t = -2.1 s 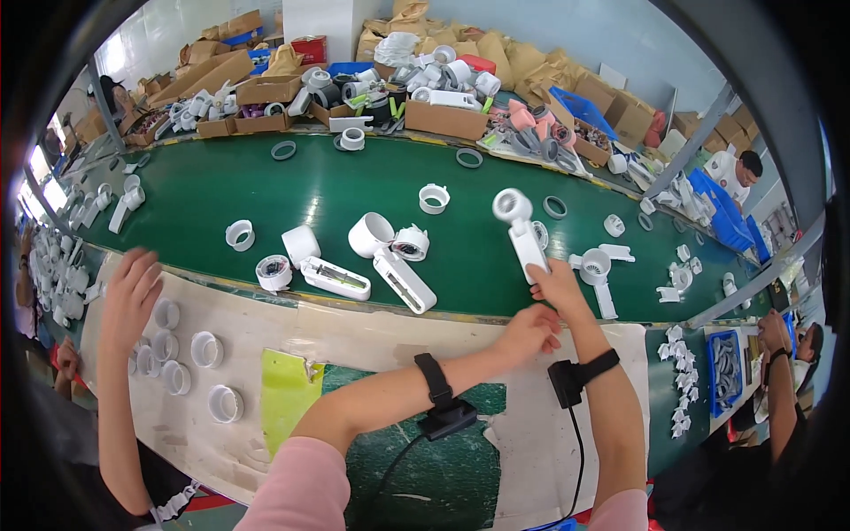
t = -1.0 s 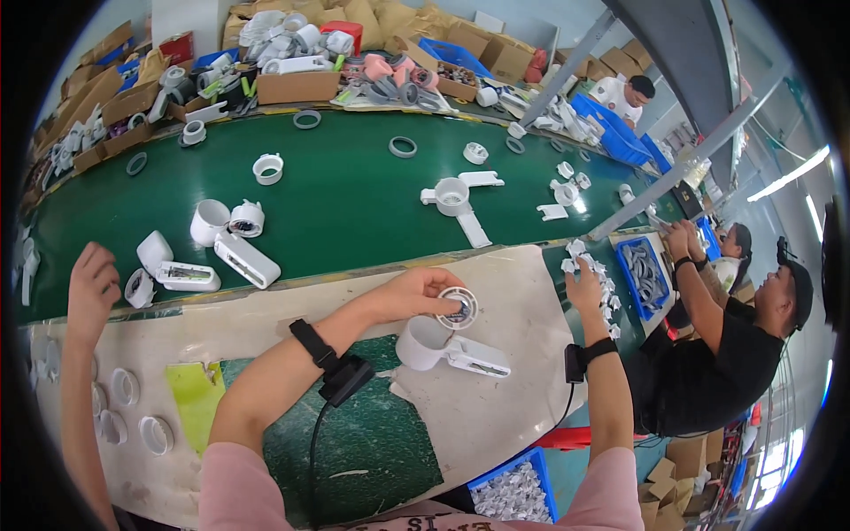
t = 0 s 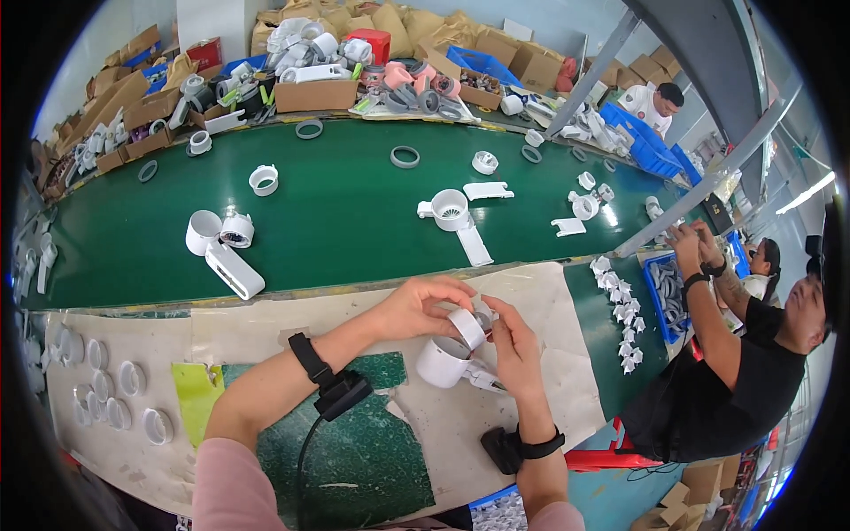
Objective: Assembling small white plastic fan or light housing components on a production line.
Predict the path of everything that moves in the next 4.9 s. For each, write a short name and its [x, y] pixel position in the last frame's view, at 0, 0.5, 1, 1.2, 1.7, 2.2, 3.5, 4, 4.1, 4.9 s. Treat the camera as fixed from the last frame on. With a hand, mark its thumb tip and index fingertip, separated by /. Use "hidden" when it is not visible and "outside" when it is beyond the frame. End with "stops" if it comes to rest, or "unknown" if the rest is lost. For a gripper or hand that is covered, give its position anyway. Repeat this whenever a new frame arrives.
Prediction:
white handheld fan assembly: [460, 353] [458, 351] [458, 348] [460, 348] [454, 353] [457, 352] [274, 226] stops
white fan motor housing with wired handle: [487, 182] [487, 182] [487, 182] [487, 182] [487, 182] [487, 182] [471, 216] [438, 335] [436, 342] [439, 355]
left hand: [453, 333]/[472, 311] [452, 333]/[473, 312] [453, 333]/[471, 309] [454, 335]/[483, 299] [453, 343]/[481, 307] [458, 341]/[478, 308] [453, 276]/[467, 282] [446, 296]/[460, 291] [445, 301]/[462, 295] [466, 326]/[470, 306]
right hand: [499, 323]/[488, 300] [503, 321]/[496, 300] [469, 344]/[489, 306] [471, 346]/[490, 306] [471, 347]/[484, 310] [472, 342]/[482, 310] [478, 220]/[477, 210] [513, 380]/[527, 339] [575, 359]/[593, 334] [582, 333]/[591, 312]

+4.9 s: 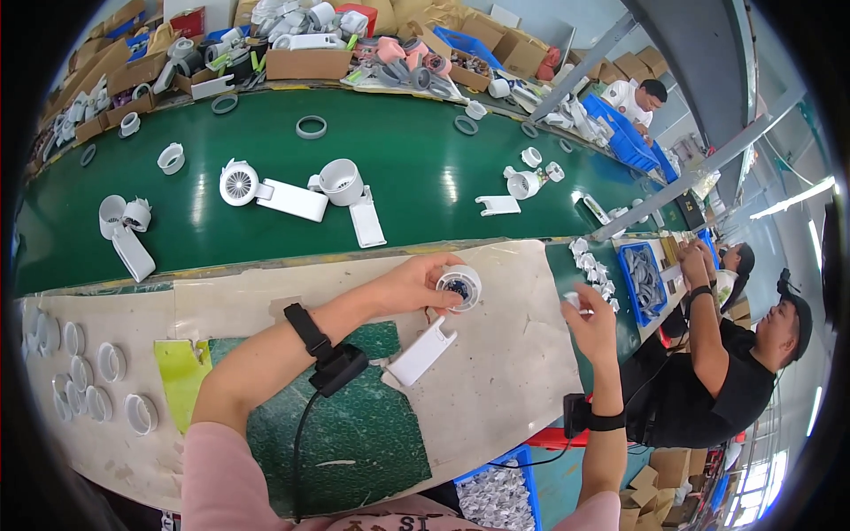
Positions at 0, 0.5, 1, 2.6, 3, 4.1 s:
white fan motor housing with wired handle: [438, 325] [449, 324] [469, 314] [459, 319] [474, 312] [465, 299]
small white fan impeller: [574, 301] [490, 278] [477, 275] hidden hidden hidden
left hand: [461, 298]/[463, 279] [457, 307]/[475, 281] [448, 303]/[467, 280] [480, 295]/[488, 268] [490, 295]/[502, 267] [461, 302]/[471, 269]
right hand: [567, 309]/[575, 290] [480, 275]/[477, 262] [507, 275]/[477, 261] [479, 292]/[493, 262] unknown

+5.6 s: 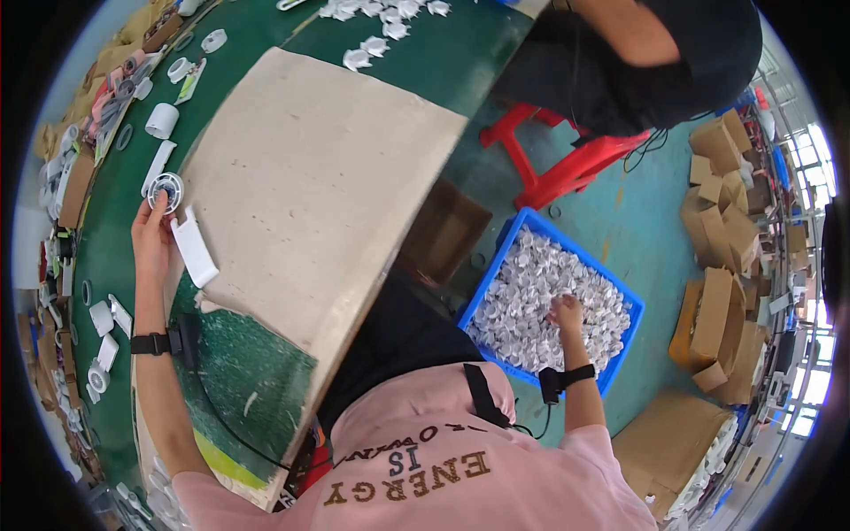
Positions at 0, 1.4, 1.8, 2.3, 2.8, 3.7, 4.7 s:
white fan motor housing with wired handle: [181, 223] [172, 247] [176, 246] [172, 252] [129, 266] [95, 297] [95, 297]
white fan motor housing with green battery handle: [187, 76] [187, 76] [187, 76] [187, 76] [187, 76] [187, 76] [156, 121]
handful of white fan impellers: hidden hidden hidden hidden hidden [608, 262] [320, 85]
left hand: [159, 197]/[165, 193] [148, 244]/[152, 245] [152, 235]/[156, 236] [146, 240]/[141, 232] [93, 256]/[91, 263] [157, 234]/[145, 233] [186, 101]/[178, 84]
right hand: [551, 296]/[558, 292] [498, 346]/[537, 326] [494, 341]/[528, 326] [485, 339]/[518, 322] [510, 335]/[532, 317] [625, 258]/[619, 242] [310, 114]/[298, 56]

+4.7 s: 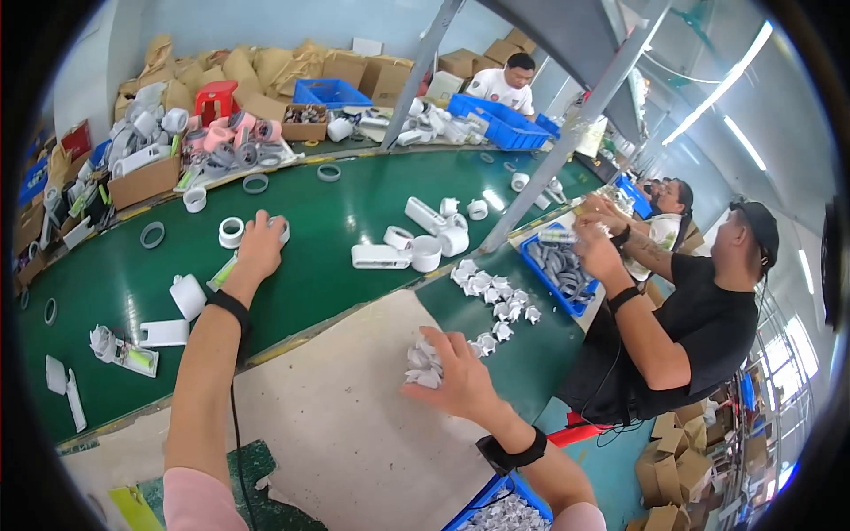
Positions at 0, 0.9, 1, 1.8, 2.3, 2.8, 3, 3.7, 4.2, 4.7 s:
white fan motor housing with green battery handle: [250, 252] [255, 406] [256, 408] [260, 382] [256, 376] [254, 376] [259, 385] [262, 383] stops
small white fan impeller: hidden hidden hidden [451, 317] [320, 360] [313, 364] [301, 370] [300, 368] [311, 362] [301, 368]
left hand: [277, 247]/[280, 223] [294, 469]/[299, 411] [295, 466]/[300, 419] [290, 406]/[289, 374] [292, 417]/[281, 359] [283, 407]/[265, 358] [283, 416]/[277, 383] [282, 403]/[273, 376] stops
right hand: [411, 388]/[425, 332] [430, 370]/[450, 324] [443, 368]/[458, 330] [450, 339]/[442, 316] [322, 363]/[323, 340] [312, 373]/[316, 352] [307, 381]/[303, 355] [310, 372]/[299, 354] [320, 361]/[304, 347] [312, 370]/[294, 356]

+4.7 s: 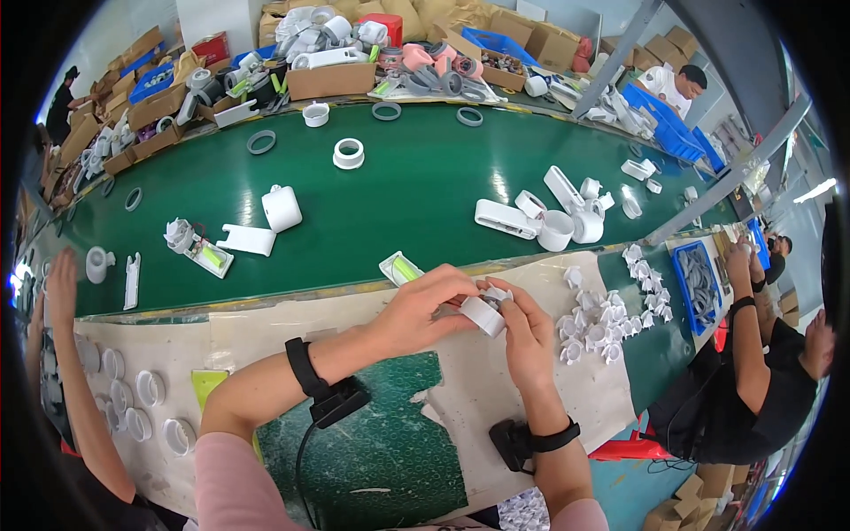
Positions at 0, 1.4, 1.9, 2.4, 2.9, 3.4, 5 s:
white fan motor housing with green battery handle: [450, 299] [452, 294] [463, 291] [464, 292] [429, 225] [274, 243] [274, 243]
white handheld fan assembly: [527, 220] [527, 220] [527, 220] [527, 220] [527, 220] [474, 223] [484, 324]
small white fan impeller: hidden hidden hidden hidden hidden [572, 353] [522, 304]
left hand: [469, 326]/[476, 296] [470, 319]/[479, 285] [479, 326]/[496, 273] [476, 320]/[493, 284] [423, 229]/[414, 195] [479, 243]/[486, 217] [477, 335]/[491, 306]
right hand: [506, 300]/[490, 282] [501, 307]/[491, 279] [487, 322]/[501, 277] [486, 321]/[501, 284] [502, 308]/[524, 268] [566, 363]/[575, 338] [536, 305]/[516, 294]

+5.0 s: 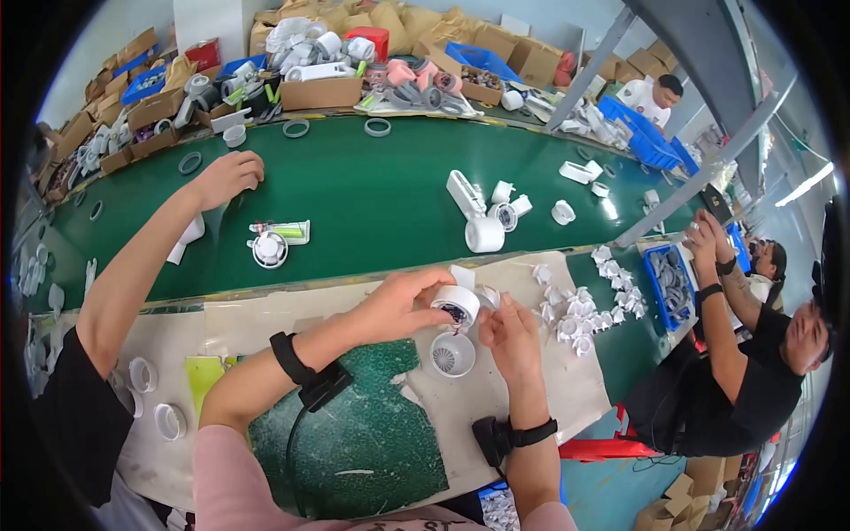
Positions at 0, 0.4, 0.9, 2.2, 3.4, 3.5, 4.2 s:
white handheld fan assembly: [456, 320] [457, 324] [456, 321] [463, 332] [369, 221] [350, 216] [247, 183]
white handheld fan assembly: [482, 215] [482, 215] [482, 215] [482, 215] hidden hidden [412, 208]
left hand: [447, 325]/[460, 298] [444, 332]/[466, 308] [438, 331]/[471, 308] [479, 329]/[493, 303] [386, 221]/[385, 183] [358, 198]/[352, 158] [443, 237]/[438, 196]
right hand: [501, 298]/[484, 290] [501, 302]/[475, 318] [486, 308]/[466, 302] [474, 323]/[491, 302] [544, 296]/[558, 279] [542, 300]/[559, 283] [539, 315]/[551, 293]

